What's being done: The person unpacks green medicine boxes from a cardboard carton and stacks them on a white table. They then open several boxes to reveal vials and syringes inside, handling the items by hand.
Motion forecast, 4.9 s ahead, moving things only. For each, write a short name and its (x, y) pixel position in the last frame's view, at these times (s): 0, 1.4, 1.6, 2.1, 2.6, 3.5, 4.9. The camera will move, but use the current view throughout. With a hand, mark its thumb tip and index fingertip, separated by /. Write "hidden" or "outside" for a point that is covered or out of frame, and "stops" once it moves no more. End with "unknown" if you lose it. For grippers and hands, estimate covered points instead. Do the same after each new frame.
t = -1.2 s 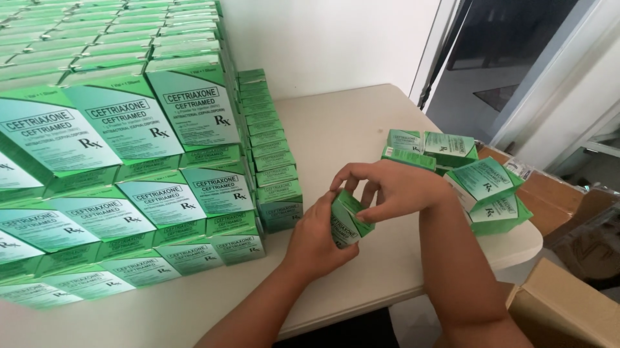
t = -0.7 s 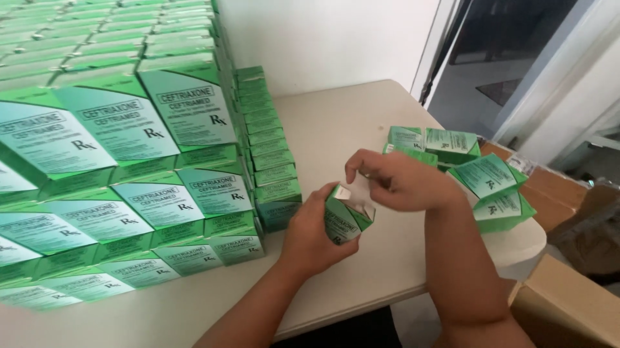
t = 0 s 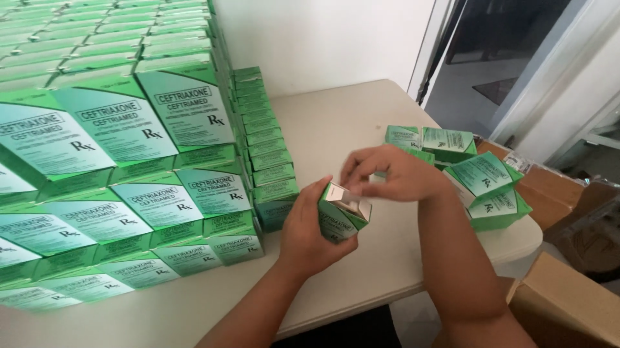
cream inner tray with vial: hidden hidden hidden hidden (365, 201) (353, 194) (359, 183)
left hand: (353, 234)/(328, 177) (364, 236)/(325, 181) (364, 239)/(321, 174) (364, 246)/(328, 186) (363, 239)/(329, 194) (361, 236)/(322, 195) (359, 238)/(322, 192)
right hand: (353, 199)/(352, 195) (371, 223)/(356, 202) (354, 206)/(344, 192) (340, 187)/(341, 181) (355, 214)/(345, 212) (353, 195)/(353, 190) (334, 237)/(341, 232)

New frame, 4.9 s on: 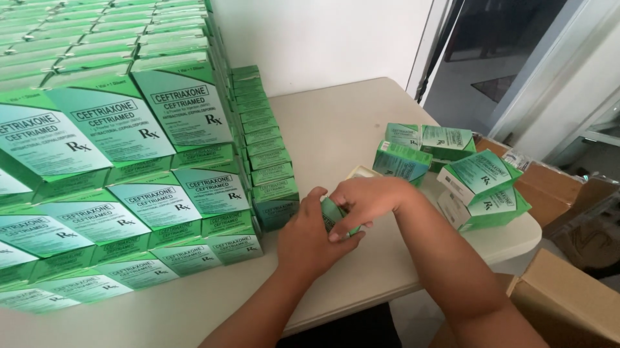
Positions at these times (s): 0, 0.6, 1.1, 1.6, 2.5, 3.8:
green Ceftriaxone medicine box: (338, 218) (337, 219) (336, 220) (337, 222) (337, 221) (337, 205)
cream inner tray with vial: (360, 179) (360, 179) (360, 179) (360, 179) (348, 189) hidden
left hand: (359, 236)/(321, 191) (359, 235)/(321, 191) (354, 238)/(321, 190) (358, 239)/(320, 191) (359, 241)/(317, 192) (353, 222)/(304, 173)
right hand: (333, 236)/(341, 231) (340, 234)/(345, 234) (346, 245)/(350, 238) (365, 199)/(359, 194) (353, 196)/(358, 168) (355, 185)/(336, 163)

